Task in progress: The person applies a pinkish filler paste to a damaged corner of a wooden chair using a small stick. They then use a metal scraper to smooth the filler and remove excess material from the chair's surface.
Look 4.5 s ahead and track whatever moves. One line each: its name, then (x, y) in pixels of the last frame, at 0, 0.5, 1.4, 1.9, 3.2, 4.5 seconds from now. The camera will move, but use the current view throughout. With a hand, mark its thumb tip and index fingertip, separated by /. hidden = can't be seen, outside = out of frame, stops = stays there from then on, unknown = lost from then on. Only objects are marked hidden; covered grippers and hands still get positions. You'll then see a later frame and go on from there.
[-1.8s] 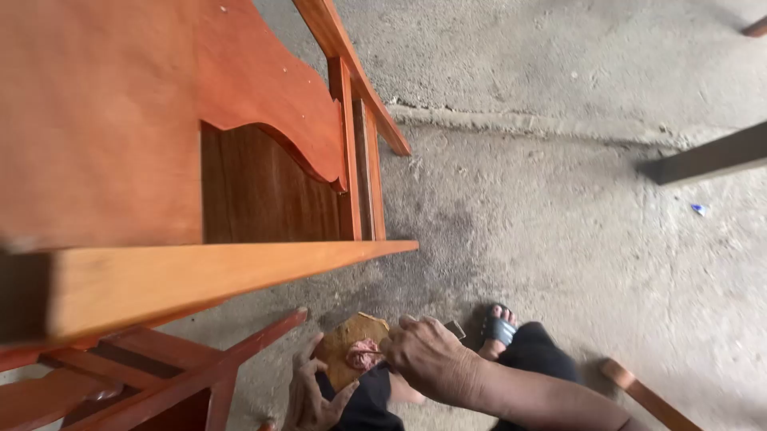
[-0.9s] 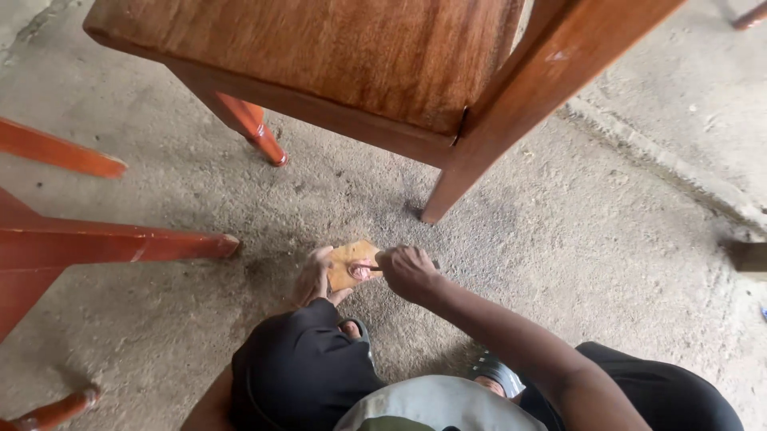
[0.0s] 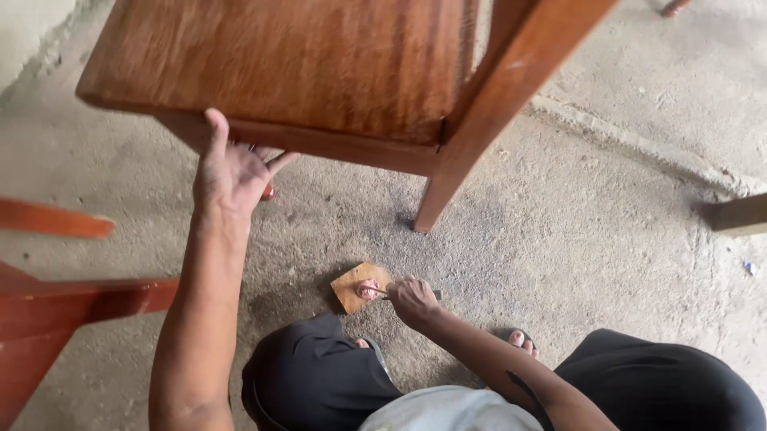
small wooden board with pink filler: (361, 287) (361, 287) (361, 287) (361, 258) (411, 146) (400, 139)
thin wooden stick: (378, 290) (374, 289) (396, 266) (388, 263) (464, 177) (467, 170)
flat metal scraper: (436, 295) (434, 289) (440, 244) (463, 306) stops
brown wooden chair: (330, 66) (332, 70) (309, 88) stops
left hand: (214, 113)/(247, 106) (261, 173)/(279, 164) (357, 293)/(336, 235) (353, 283)/(341, 230) (419, 200)/(368, 144) (414, 189)/(357, 132)
right hand: (398, 292)/(399, 294) (390, 292)/(393, 294) (443, 250)/(444, 253) (410, 262)/(407, 269) (503, 203)/(492, 169) (505, 208)/(512, 161)

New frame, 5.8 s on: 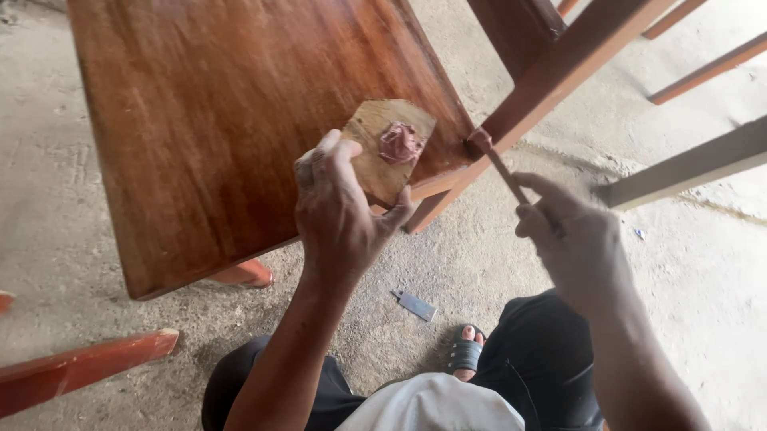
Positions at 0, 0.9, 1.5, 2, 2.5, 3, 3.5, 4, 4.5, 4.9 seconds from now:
thin wooden stick: (508, 178) (493, 184) (500, 191) (486, 172) (493, 180) (481, 170) (482, 169) (490, 173) (495, 161) (486, 176)
right hand: (519, 213)/(516, 179) (499, 222)/(502, 191) (513, 237)/(512, 203) (495, 210)/(495, 180) (506, 221)/(503, 189) (491, 214)/(489, 184) (491, 208)/(487, 181) (510, 208)/(502, 180) (514, 200)/(508, 173) (501, 212)/(499, 184)

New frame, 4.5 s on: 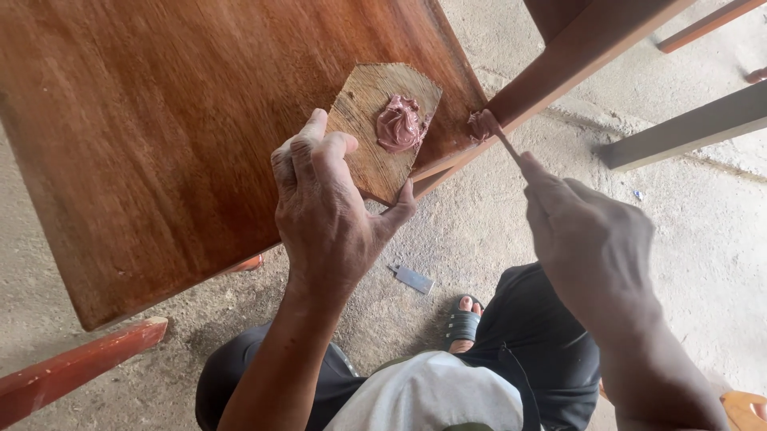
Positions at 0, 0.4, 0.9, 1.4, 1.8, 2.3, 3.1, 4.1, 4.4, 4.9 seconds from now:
thin wooden stick: (509, 146) (497, 162) (496, 157) (507, 169) (502, 165) (499, 149) (492, 152) (498, 168) (494, 155) (498, 170)
left hand: (409, 178)/(344, 132) (407, 181)/(345, 134) (408, 178)/(349, 134) (406, 181)/(345, 131) (407, 182)/(347, 133) (407, 178)/(348, 134) (410, 180)/(351, 133) (411, 182)/(354, 131) (411, 178)/(356, 133) (417, 179)/(359, 137)
right hand: (528, 193)/(524, 161) (511, 203)/(510, 172) (516, 204)/(509, 172) (526, 215)/(522, 183) (517, 208)/(513, 176) (510, 189)/(506, 159) (508, 200)/(501, 171) (518, 219)/(515, 186) (500, 201)/(498, 174) (504, 209)/(505, 180)

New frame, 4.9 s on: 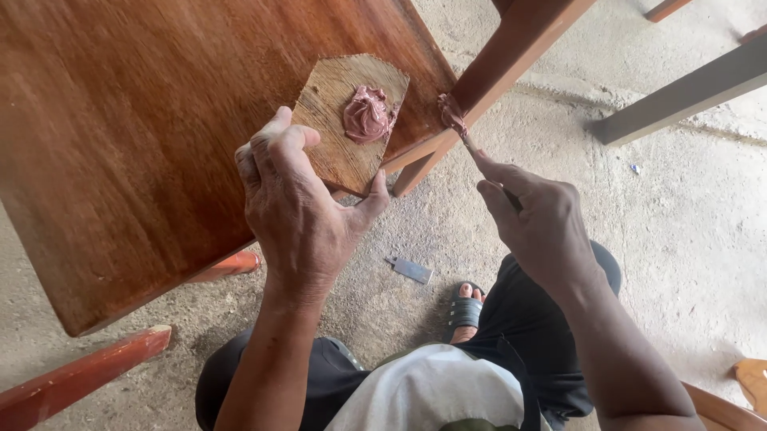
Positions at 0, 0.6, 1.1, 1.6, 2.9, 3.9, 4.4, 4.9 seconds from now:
small wooden board with pink filler: (350, 121) (384, 135) (408, 125) (403, 133) (400, 145) (401, 145) (392, 142) (389, 140)
thin wooden stick: (472, 148) (483, 158) (469, 169) (472, 172) (467, 172) (465, 186) (460, 172) (502, 174)
left hand: (383, 167)/(312, 133) (403, 200)/(328, 134) (423, 187)/(350, 126) (418, 193)/(343, 133) (420, 211)/(343, 144) (423, 211)/(337, 143) (412, 204)/(332, 141) (411, 192)/(328, 128)
right hand: (483, 189)/(482, 158) (488, 175)/(496, 175) (473, 184)/(473, 185) (477, 186)/(479, 178) (465, 183)/(481, 176) (461, 199)/(476, 194) (452, 187)/(470, 184) (520, 204)/(525, 188)

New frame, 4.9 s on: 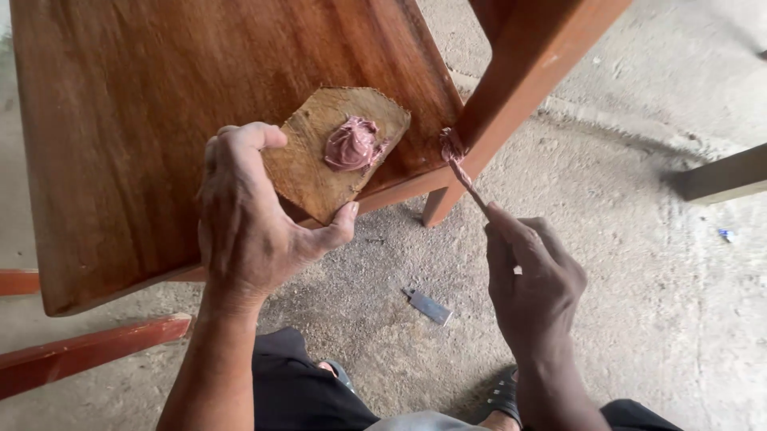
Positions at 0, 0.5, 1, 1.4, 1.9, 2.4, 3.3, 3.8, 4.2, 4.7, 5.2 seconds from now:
small wooden board with pink filler: (334, 150) (323, 148) (332, 147) (351, 150) (353, 150) (355, 154) (354, 157) (356, 158) (353, 154) (343, 154) (301, 153)
thin wooden stick: (472, 192) (459, 172) (465, 173) (460, 184) (480, 195) (465, 183) (465, 198) (467, 184) (465, 187) (486, 158) hidden
left hand: (358, 201)/(273, 137) (348, 199)/(268, 138) (358, 202)/(273, 144) (365, 208)/(289, 151) (366, 207)/(290, 150) (366, 207)/(296, 152) (371, 217)/(288, 155) (369, 218)/(293, 157) (370, 212)/(285, 154) (359, 200)/(287, 143) (333, 187)/(245, 145)
right hand: (492, 225)/(494, 208) (477, 210)/(476, 187) (473, 202)/(468, 193) (467, 201)/(462, 189) (484, 214)/(480, 206) (468, 202)/(473, 191) (461, 214)/(474, 213) (462, 192)/(477, 194) (464, 199)/(475, 201) (542, 182)/(536, 179) (549, 151)/(484, 94)

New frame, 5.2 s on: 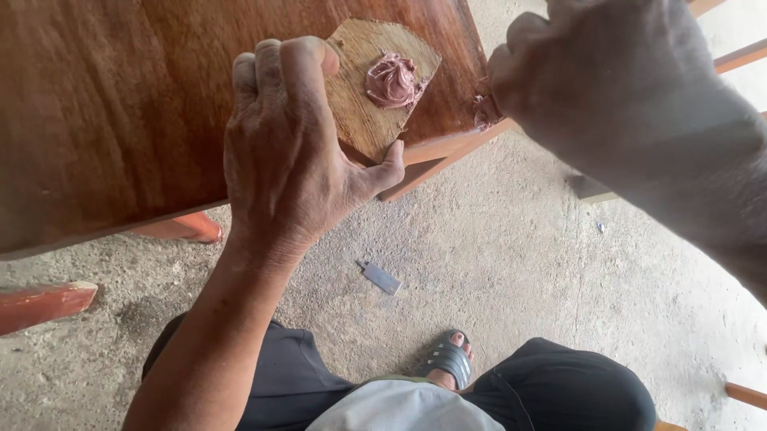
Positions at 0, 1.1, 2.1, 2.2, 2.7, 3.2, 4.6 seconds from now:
small wooden board with pink filler: (378, 87) (387, 93) (389, 93) (388, 95) (392, 93) stops
thin wooden stick: hidden hidden (521, 159) (527, 167) (504, 160) (524, 167) (514, 150)
left hand: (388, 138)/(327, 57) (394, 144)/(333, 73) (403, 146)/(330, 76) (398, 148)/(330, 68) (402, 148)/(336, 82) stops
right hand: (611, 144)/(568, 77) (577, 114)/(564, 105) (536, 209)/(533, 183) (531, 220)/(530, 197) (507, 211)/(513, 179) (529, 215)/(533, 189) (523, 189)/(519, 194)

